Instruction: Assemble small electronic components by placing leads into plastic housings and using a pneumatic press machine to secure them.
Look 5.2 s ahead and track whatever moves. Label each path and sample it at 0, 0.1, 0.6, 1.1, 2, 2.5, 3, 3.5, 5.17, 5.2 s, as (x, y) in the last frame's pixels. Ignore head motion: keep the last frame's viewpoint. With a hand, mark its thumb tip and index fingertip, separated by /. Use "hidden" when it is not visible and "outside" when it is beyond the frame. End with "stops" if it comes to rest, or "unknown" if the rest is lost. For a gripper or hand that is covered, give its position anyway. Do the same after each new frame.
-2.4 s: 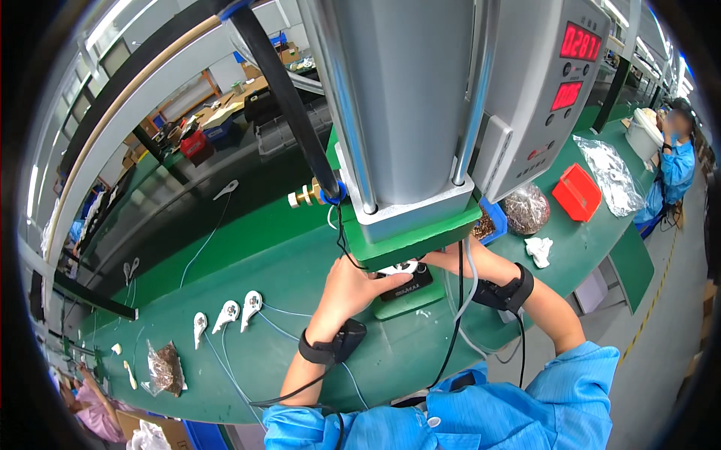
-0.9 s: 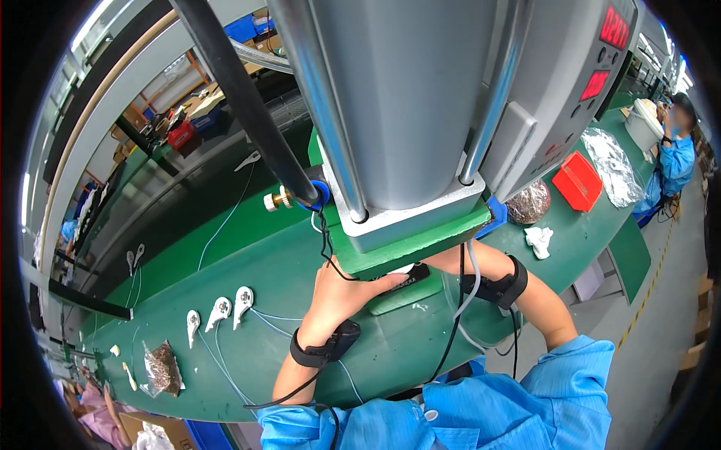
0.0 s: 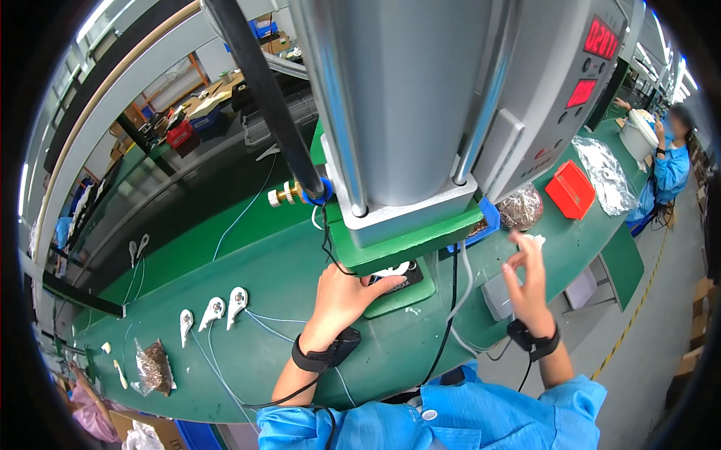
white plastic housing with blue lead: (392, 270) (391, 271) (383, 261) (385, 260) (370, 262) (310, 249) (334, 147) hidden (270, 261) (270, 261)
left hand: (401, 280)/(379, 270) (401, 279)/(379, 270) (393, 283)/(372, 252) (394, 283)/(373, 252) (385, 277)/(363, 255) (322, 258)/(323, 241) (337, 150)/(342, 155) (328, 202)/(323, 201) (532, 369)/(539, 307) (550, 355)/(549, 289)
right hand: (504, 268)/(514, 235) (493, 280)/(503, 250) (486, 279)/(493, 246) (476, 287)/(485, 251) (495, 294)/(504, 251) (541, 299)/(561, 249) (565, 313)/(585, 296) (562, 305)/(583, 285) (564, 215)/(599, 179) (558, 212)/(595, 174)

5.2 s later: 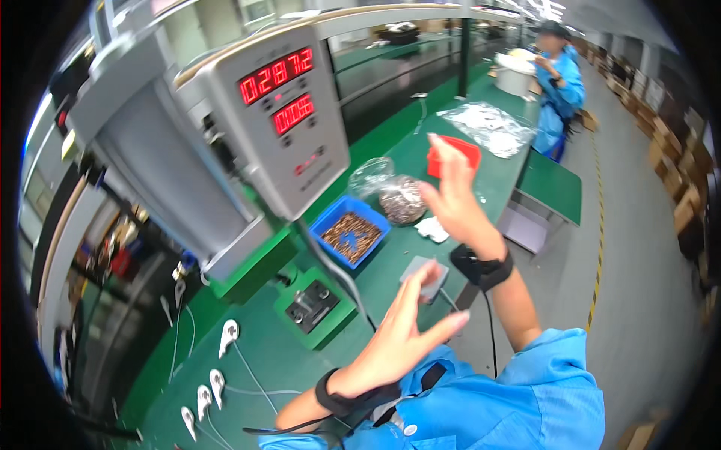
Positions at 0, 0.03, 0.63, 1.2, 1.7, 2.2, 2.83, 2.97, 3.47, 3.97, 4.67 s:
white plastic housing with blue lead: (180, 290) (180, 290) (180, 290) (180, 290) (180, 290) (180, 290) (180, 290) (182, 238) (184, 269) (180, 390) (216, 377)
white plastic housing with blue lead: (166, 307) (166, 307) (166, 307) (166, 307) (166, 307) (166, 307) (166, 307) (164, 251) (169, 264) (177, 413) (236, 408)
left hand: (457, 325)/(436, 271) (470, 305)/(440, 252) (488, 248)/(465, 232) (476, 220)/(479, 231) (402, 336)/(395, 290) (248, 410)/(240, 401) (263, 280)/(246, 273) (260, 278)/(255, 271) (181, 242)/(190, 239) (122, 352)/(131, 349) (237, 429)/(239, 422)
right hand: (430, 187)/(447, 139) (420, 187)/(438, 138) (430, 166)/(444, 147) (410, 165)/(404, 148) (354, 163)/(350, 158) (373, 169)/(371, 166) (413, 108)/(410, 105) (423, 92)/(420, 89) (507, 13)/(500, 7) unknown

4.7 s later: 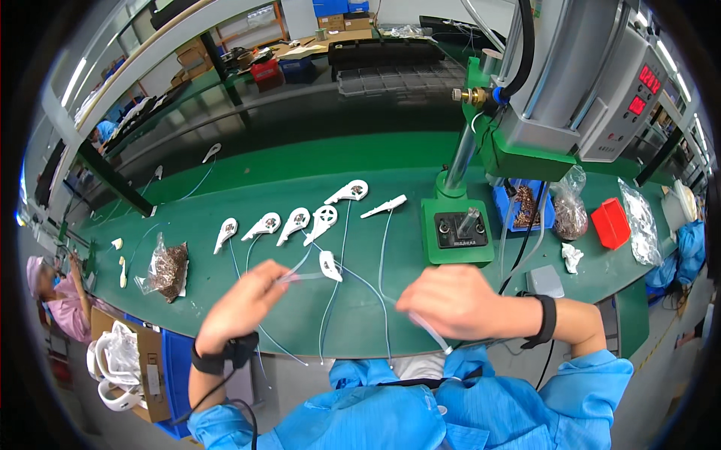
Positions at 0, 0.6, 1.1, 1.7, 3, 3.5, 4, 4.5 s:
white plastic housing with blue lead: (350, 191) (350, 191) (359, 190) hidden (531, 156) stops
white plastic housing with blue lead: (329, 265) (349, 288) stops
left hand: (287, 285)/(293, 279) (307, 258)/(309, 222) (369, 191)/(366, 174) (356, 156)/(351, 148) (565, 345)/(562, 314) (577, 346)/(572, 316) (578, 338)/(568, 314) (600, 332)/(604, 292)
right hand: (414, 312)/(410, 305) (460, 336)/(448, 325) (599, 289)/(602, 280) (608, 253)/(609, 242) (624, 263)/(638, 256) (629, 256)/(638, 255) (620, 241)/(639, 243) (637, 234)/(640, 235)

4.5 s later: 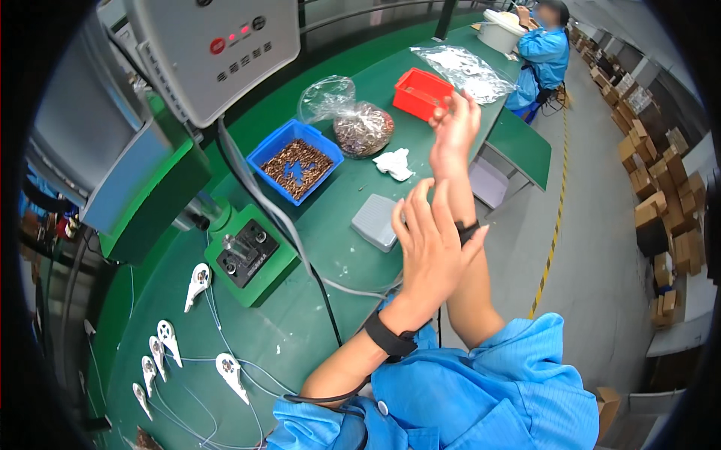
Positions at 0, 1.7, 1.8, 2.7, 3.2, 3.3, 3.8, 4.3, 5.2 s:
left hand: (481, 228)/(447, 189) (455, 161)/(433, 175) (453, 158)/(430, 174) (455, 171)/(443, 175) (282, 199)/(277, 197) (202, 227)/(199, 229) (120, 272)/(120, 272) (111, 235)/(109, 242) (123, 225)/(112, 217)
right hand: (453, 91)/(459, 87) (311, 89)/(307, 67) (304, 97)/(294, 76) (318, 98)/(306, 74) (378, 190)/(376, 171) (340, 293)/(328, 262) (223, 417)/(185, 391) (150, 377)/(123, 335) (151, 386)/(116, 363)

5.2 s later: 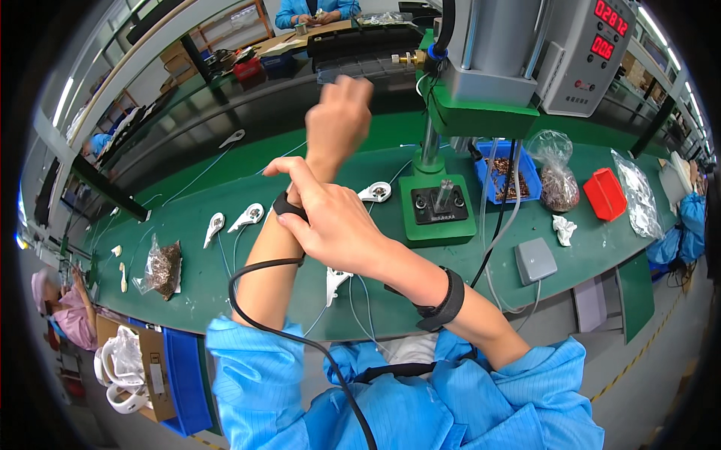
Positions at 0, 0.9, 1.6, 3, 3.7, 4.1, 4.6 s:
white plastic housing with blue lead: (376, 192) (376, 192) (376, 192) (376, 192) (376, 192) (374, 197) (325, 193)
white plastic housing with blue lead: (302, 120) (302, 120) hidden (521, 107) hidden hidden (632, 138)
left hand: (361, 102)/(363, 88) (332, 125)/(338, 122) (344, 91)/(338, 89) (274, 220)/(277, 208) (299, 274)/(287, 267) (371, 213)/(368, 193) (327, 202)/(314, 193)
right hand: (288, 218)/(279, 172) (263, 221)/(269, 163) (377, 254)/(371, 170) (530, 142)/(529, 139) (553, 134)/(553, 137) (595, 73)/(591, 76) unknown

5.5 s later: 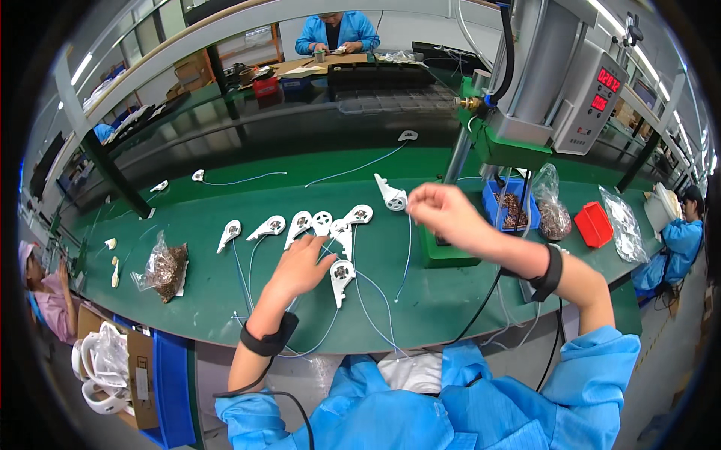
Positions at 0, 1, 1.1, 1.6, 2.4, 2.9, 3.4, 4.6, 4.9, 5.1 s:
white plastic housing with blue lead: (392, 196) (382, 209) stops
white plastic housing with blue lead: (408, 136) (408, 136) (408, 136) (408, 136) (366, 166) (380, 98) (508, 155) (495, 176) (500, 174) (505, 171)
left hand: (333, 258)/(324, 239) (384, 170)/(373, 160) (389, 188)/(381, 168) (346, 198)/(343, 194) (407, 185)/(393, 166) (402, 146)/(387, 128) (470, 219)/(456, 194) (468, 229)/(457, 206) (462, 237)/(451, 208) (462, 238)/(451, 206)
right hand: (407, 211)/(405, 213) (557, 254)/(555, 242) (554, 269)/(554, 259) (538, 220)/(535, 209) (506, 214)/(504, 208) (539, 219)/(538, 214) (557, 231)/(555, 227) (467, 221)/(464, 204) (547, 241)/(550, 219) (533, 256)/(542, 237)

